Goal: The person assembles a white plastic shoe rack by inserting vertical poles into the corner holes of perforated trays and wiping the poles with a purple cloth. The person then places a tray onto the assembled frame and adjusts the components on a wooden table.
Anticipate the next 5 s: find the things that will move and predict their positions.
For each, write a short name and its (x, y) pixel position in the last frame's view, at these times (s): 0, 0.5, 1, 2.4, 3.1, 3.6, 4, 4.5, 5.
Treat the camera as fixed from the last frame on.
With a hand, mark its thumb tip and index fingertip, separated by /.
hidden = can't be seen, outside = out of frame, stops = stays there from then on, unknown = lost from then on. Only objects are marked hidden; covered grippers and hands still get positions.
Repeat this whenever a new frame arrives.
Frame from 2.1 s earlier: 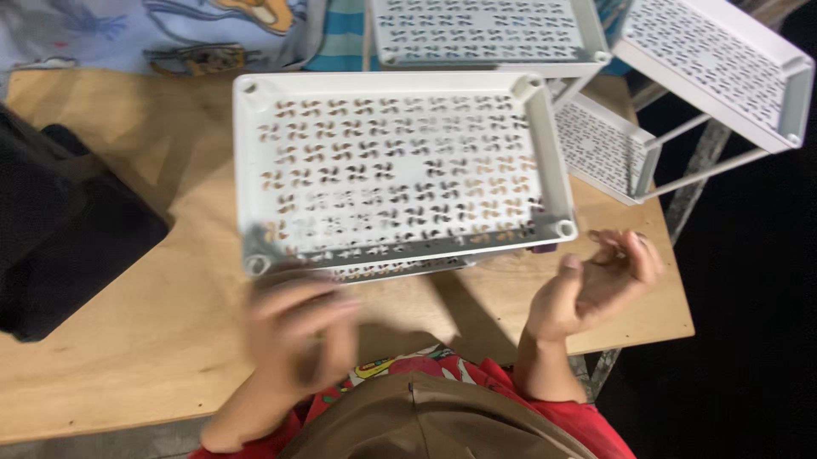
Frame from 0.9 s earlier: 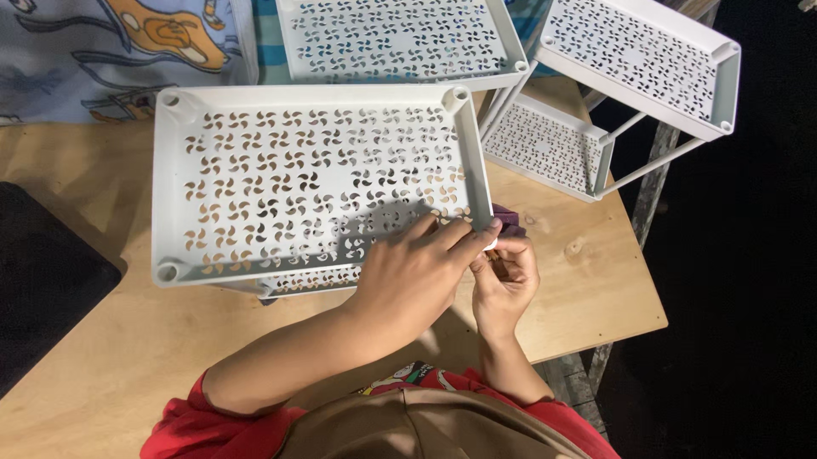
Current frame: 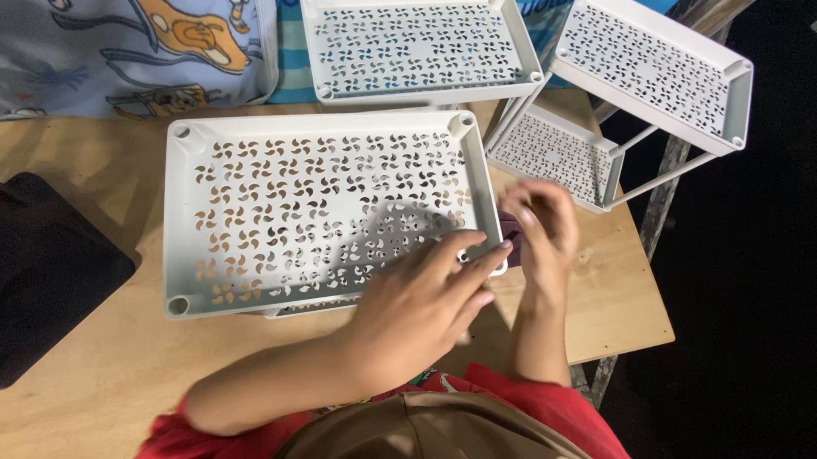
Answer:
white wheeled plastic rack: (332, 213) (349, 225) (358, 234) (352, 249) (363, 218) (356, 238) (353, 244) (367, 242) (361, 232)
left hand: (488, 302)/(503, 251) (436, 170)/(455, 133) (489, 134)/(487, 124) (424, 170)/(421, 92) (183, 157)/(229, 155) (221, 181)/(239, 158) (225, 189)/(231, 163) (238, 197)/(239, 161) (146, 346)/(147, 268)
right hand: (518, 212)/(521, 188) (458, 167)/(465, 148) (467, 171)/(471, 154) (464, 187)/(483, 162) (509, 130)/(490, 125) (329, 164)/(233, 152) (305, 162)/(203, 165) (343, 171)/(240, 159) (540, 235)/(542, 184)

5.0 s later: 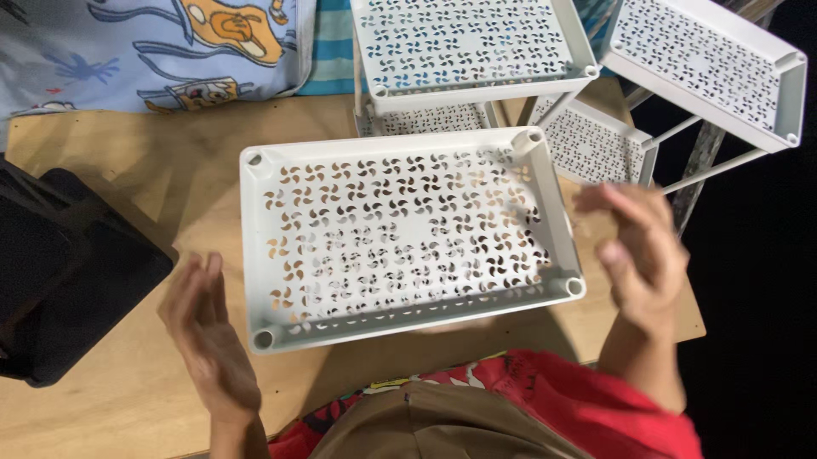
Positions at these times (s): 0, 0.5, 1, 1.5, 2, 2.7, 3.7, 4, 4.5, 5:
white wheeled plastic rack: (408, 236) (395, 237) (339, 263) (278, 245) (246, 210) (191, 150) (176, 76) (175, 60) (172, 43) (158, 71)
left hand: (206, 353)/(200, 273) (266, 351)/(245, 305) (203, 389)/(181, 346) (160, 377)/(139, 348) (171, 342)/(148, 335) (155, 290)/(141, 288) (189, 238)/(165, 226) (190, 228)/(166, 213) (195, 224)/(169, 204) (180, 269)/(133, 250)
right hand: (601, 242)/(605, 189) (536, 293)/(563, 242) (495, 295)/(508, 247) (441, 273)/(437, 255) (395, 259)/(393, 239) (359, 216)/(352, 205) (317, 209)/(292, 173) (318, 205)/(293, 168) (323, 201)/(298, 161) (304, 219)/(285, 175)

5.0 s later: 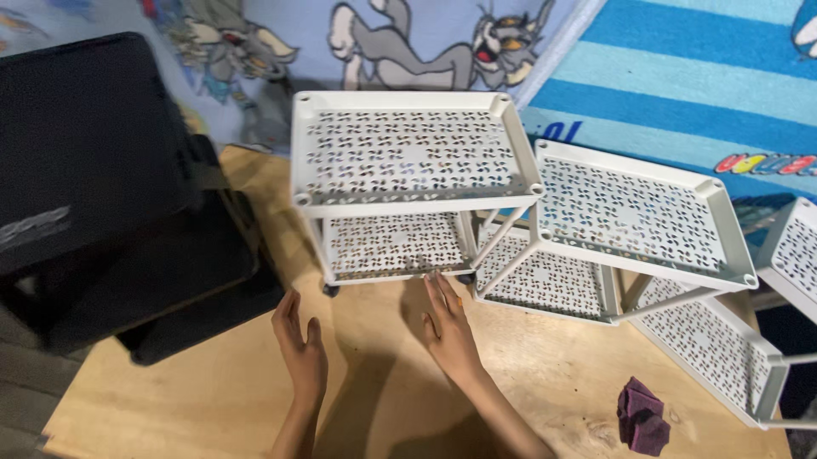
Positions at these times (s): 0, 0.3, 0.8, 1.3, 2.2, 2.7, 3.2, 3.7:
black tiered shoe rack: (115, 198) (115, 198) (115, 198) (115, 198) (159, 217) (188, 232) (200, 267) (228, 314)
left hand: (314, 322)/(291, 294) (251, 359)/(222, 333) (78, 406)/(16, 395) (85, 362)/(14, 346) (111, 360)/(40, 342) (140, 377)/(74, 356) (147, 418)/(89, 398) outside/(113, 454)
right hand: (426, 317)/(427, 275) (387, 332)/(381, 297) (303, 335)/(291, 305) (288, 288)/(303, 239) (258, 314)/(259, 269) (288, 328)/(290, 285) (306, 369)/(306, 324) (349, 396)/(362, 349)

